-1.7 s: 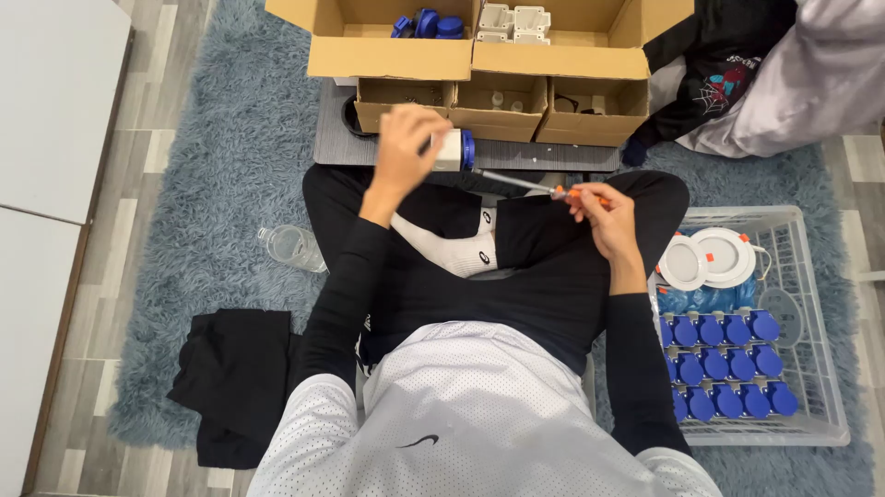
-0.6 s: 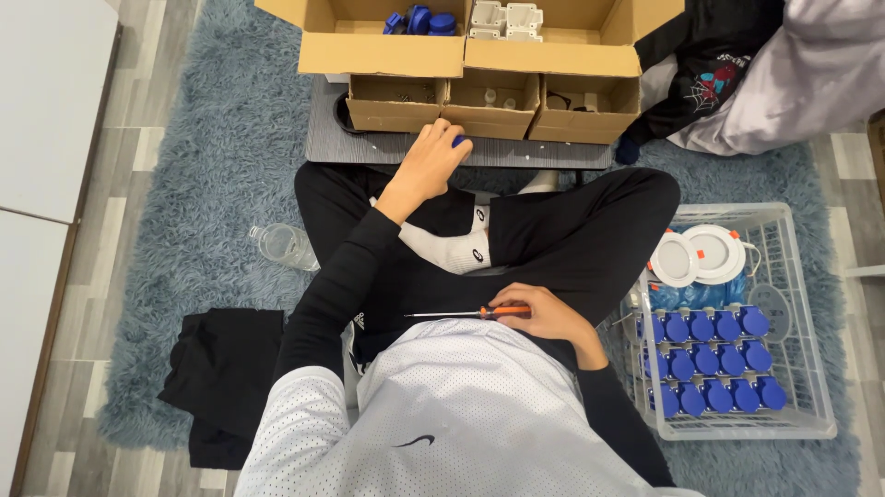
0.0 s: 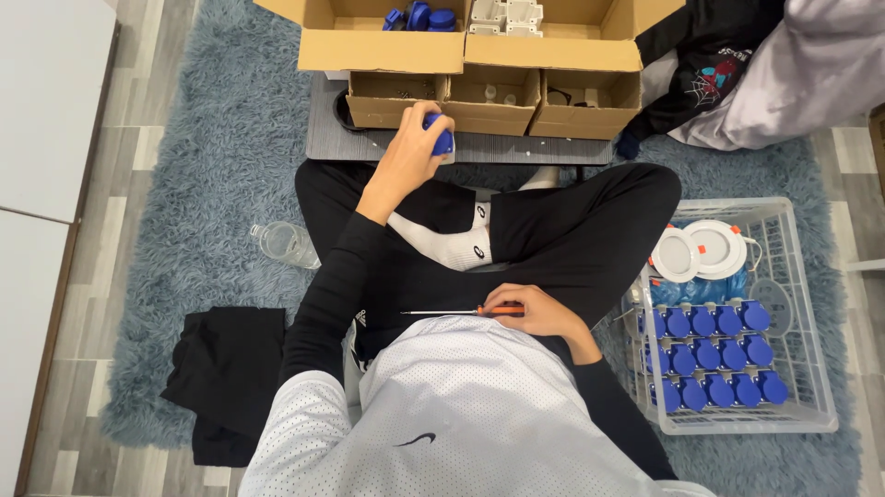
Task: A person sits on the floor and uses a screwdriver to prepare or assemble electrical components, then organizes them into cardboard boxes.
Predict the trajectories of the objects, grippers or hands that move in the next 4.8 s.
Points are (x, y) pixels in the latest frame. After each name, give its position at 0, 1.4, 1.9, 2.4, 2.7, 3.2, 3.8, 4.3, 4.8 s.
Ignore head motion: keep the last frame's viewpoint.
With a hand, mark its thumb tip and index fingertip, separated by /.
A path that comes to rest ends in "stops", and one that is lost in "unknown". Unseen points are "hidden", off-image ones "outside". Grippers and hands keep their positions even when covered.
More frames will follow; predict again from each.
orange-handled screwdriver: (473, 312) (530, 299) (514, 308) (508, 311) (509, 307) (499, 308) (491, 313) stops
blue socket with black terminal: (438, 134) (405, 233) (414, 258) (414, 262) (413, 261) (411, 262) (403, 267) (413, 259) (410, 257)
left hand: (445, 159)/(451, 128) (379, 219)/(414, 210) (415, 246)/(425, 245) (426, 248)/(427, 250) (428, 248)/(427, 252) (427, 244)/(425, 257) (422, 245)/(420, 263) (432, 238)/(429, 255) (429, 238)/(428, 256)
right hand: (495, 321)/(486, 312) (549, 295)/(542, 267) (528, 301)/(527, 281) (524, 304)/(523, 286) (523, 303)/(523, 286) (514, 308)/(511, 291) (507, 315)/(500, 301) (507, 317)/(503, 299) (507, 312)/(492, 305)

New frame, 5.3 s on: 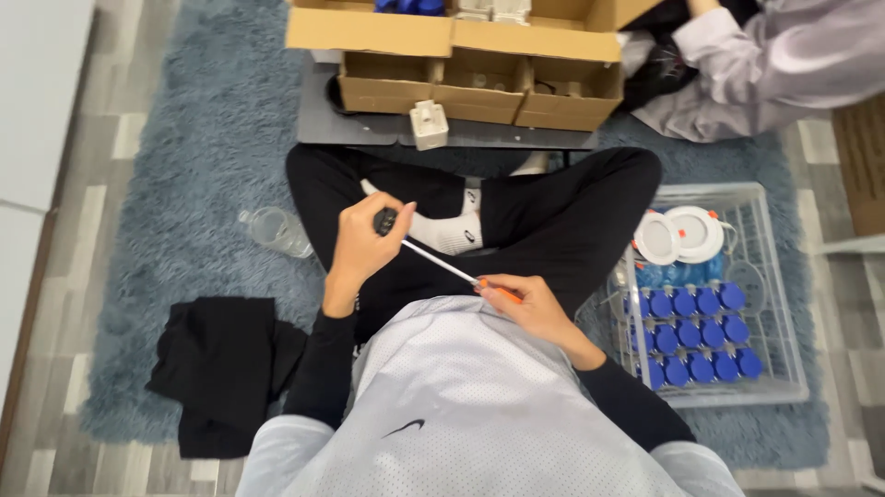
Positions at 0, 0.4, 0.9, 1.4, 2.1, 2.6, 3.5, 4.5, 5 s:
orange-handled screwdriver: (470, 279) (477, 273) (467, 284) (466, 278) (485, 300) stops
blue socket with black terminal: (387, 222) (384, 229) (394, 232) (394, 230) (399, 215) (459, 245) (462, 256) (462, 241) (462, 241)
left hand: (410, 206)/(402, 218) (417, 205)/(415, 224) (417, 206)/(417, 229) (412, 206)/(412, 226) (419, 213)/(411, 196) (442, 214)/(472, 231) (439, 215)/(470, 247) (488, 258)/(479, 216) (478, 245)/(479, 214)
right hand: (485, 294)/(478, 278) (488, 289)/(486, 270) (484, 297)/(471, 293) (480, 293)/(472, 285) (483, 293)/(488, 281) (446, 261)/(455, 219) (465, 270)/(471, 235) (480, 247)/(484, 218) (486, 250)/(483, 219)

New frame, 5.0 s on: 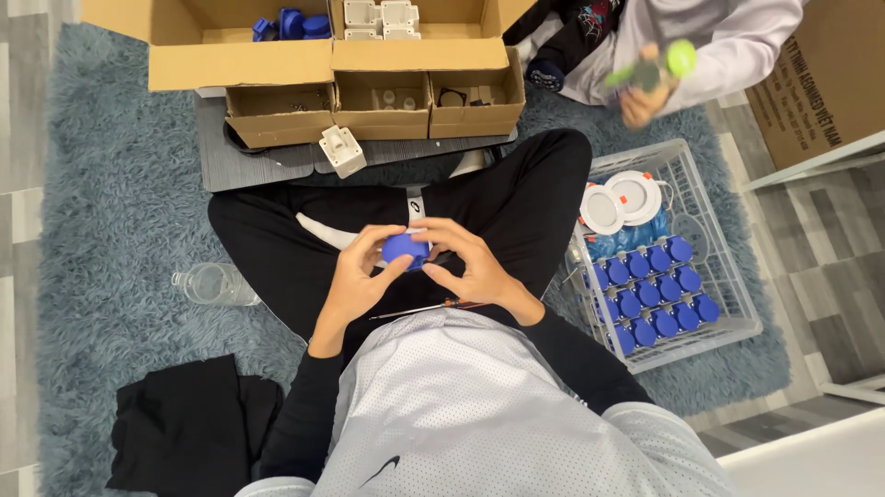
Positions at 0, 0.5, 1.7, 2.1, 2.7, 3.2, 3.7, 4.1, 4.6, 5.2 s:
blue socket with black terminal: (405, 250) (413, 250) (382, 168) (323, 112) (256, 48) stops
large cardboard box of blue sockets: (241, 30) (241, 30) (241, 30) (275, 65) (266, 38) (258, 46) (247, 55) stops
small cardboard box of screws: (282, 116) (282, 116) (282, 116) (282, 116) (282, 116) (282, 116) (283, 136) (283, 141) (278, 122) (278, 122)
small cardboard box of black gaskets: (476, 102) (476, 102) (476, 102) (476, 102) (476, 102) (476, 102) (460, 96) (452, 95) (448, 89) (448, 89)
left hand: (413, 259)/(407, 227) (411, 256)/(411, 227) (393, 179)/(384, 153) (294, 56)/(276, 49) (315, 89)/(303, 59) (316, 90)/(295, 55) (306, 158)/(220, 127) (297, 151)/(219, 129) (335, 218)/(325, 206) (472, 316)/(456, 304)
right hand: (420, 264)/(409, 235) (422, 262)/(415, 240) (447, 208)/(444, 178) (504, 101)/(507, 81) (480, 82)/(493, 35) (502, 67)/(508, 18) (464, 136)/(501, 70) (460, 127)/(491, 67) (563, 210)/(575, 182) (525, 365)/(532, 372)

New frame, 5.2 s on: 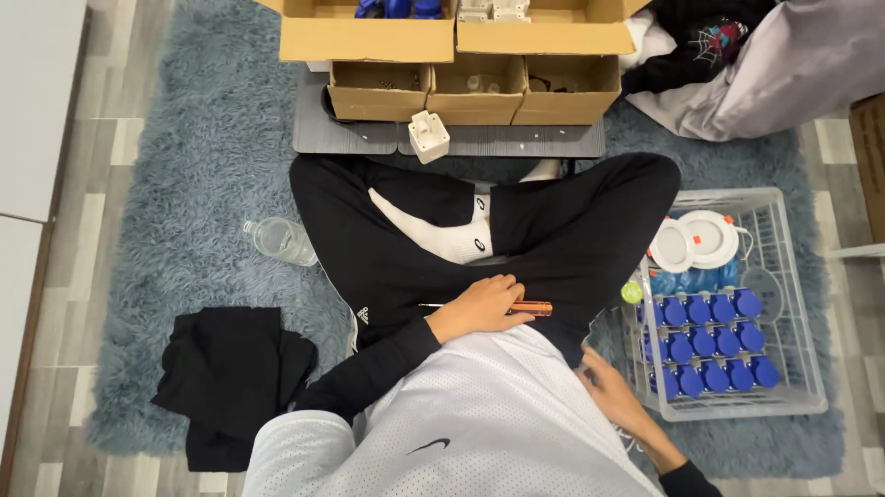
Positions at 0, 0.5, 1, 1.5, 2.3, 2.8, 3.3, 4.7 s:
orange-handled screwdriver: (509, 306) (507, 309) (505, 305) (505, 304) (503, 301) (505, 301) (488, 307) (515, 314)
right hand: (571, 375)/(575, 384) (579, 380)/(566, 386) (568, 378)/(560, 360) (569, 375)/(570, 359) (567, 374)/(574, 355) (562, 352)/(574, 343) (744, 346)/(729, 330) (677, 385)/(685, 385)

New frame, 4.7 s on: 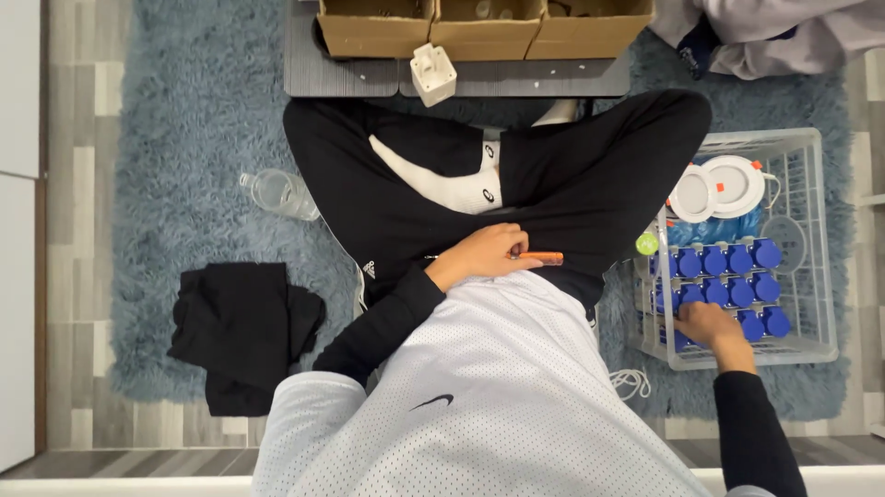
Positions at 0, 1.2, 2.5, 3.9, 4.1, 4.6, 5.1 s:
orange-handled screwdriver: (514, 255) (491, 251) stops
white socket housing: (433, 75) (453, 79) (480, 67) (479, 76) stops
left hand: (538, 265)/(516, 259) (471, 112)/(438, 73) (505, 112)/(478, 70) (495, 120)/(484, 77) stops
right hand: (674, 324)/(682, 324) (531, 105)/(530, 103) (495, 72)/(490, 63) (487, 80)/(482, 76) (488, 83)/(482, 81) stops

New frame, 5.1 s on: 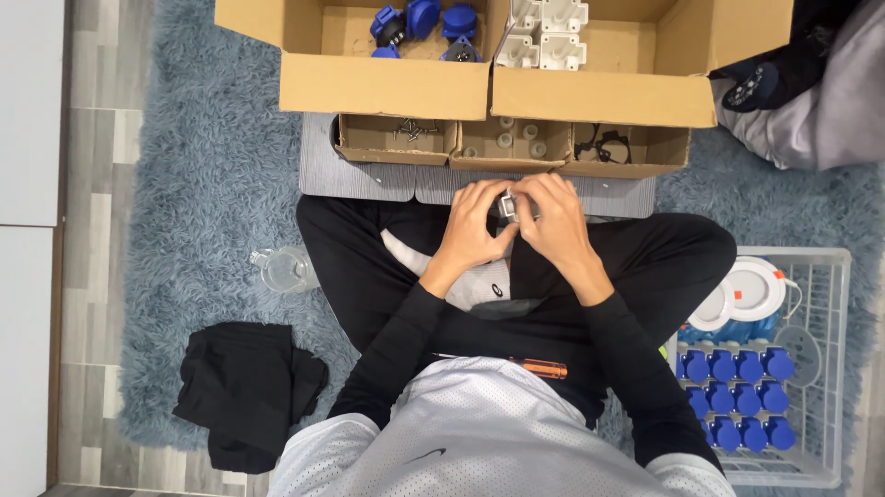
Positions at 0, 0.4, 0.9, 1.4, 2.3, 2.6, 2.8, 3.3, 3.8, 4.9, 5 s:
white socket housing: (509, 206) (516, 202) (520, 200) (521, 198) (519, 200) (519, 196) (518, 192) (520, 186) (520, 190) stops
left hand: (520, 226)/(515, 183) (522, 225)/(511, 183) (536, 231)/(516, 175) (538, 226)/(513, 178) (518, 227)/(504, 182) (513, 228)/(506, 181) (520, 231)/(504, 183) stops
right hand: (518, 192)/(510, 192) (534, 197)/(526, 195) (537, 191)/(533, 186) (556, 183)/(554, 175) (549, 197)/(547, 191) (529, 210)/(526, 201) (517, 206)/(511, 207) (521, 206)/(516, 206) (521, 208)/(518, 210) stops

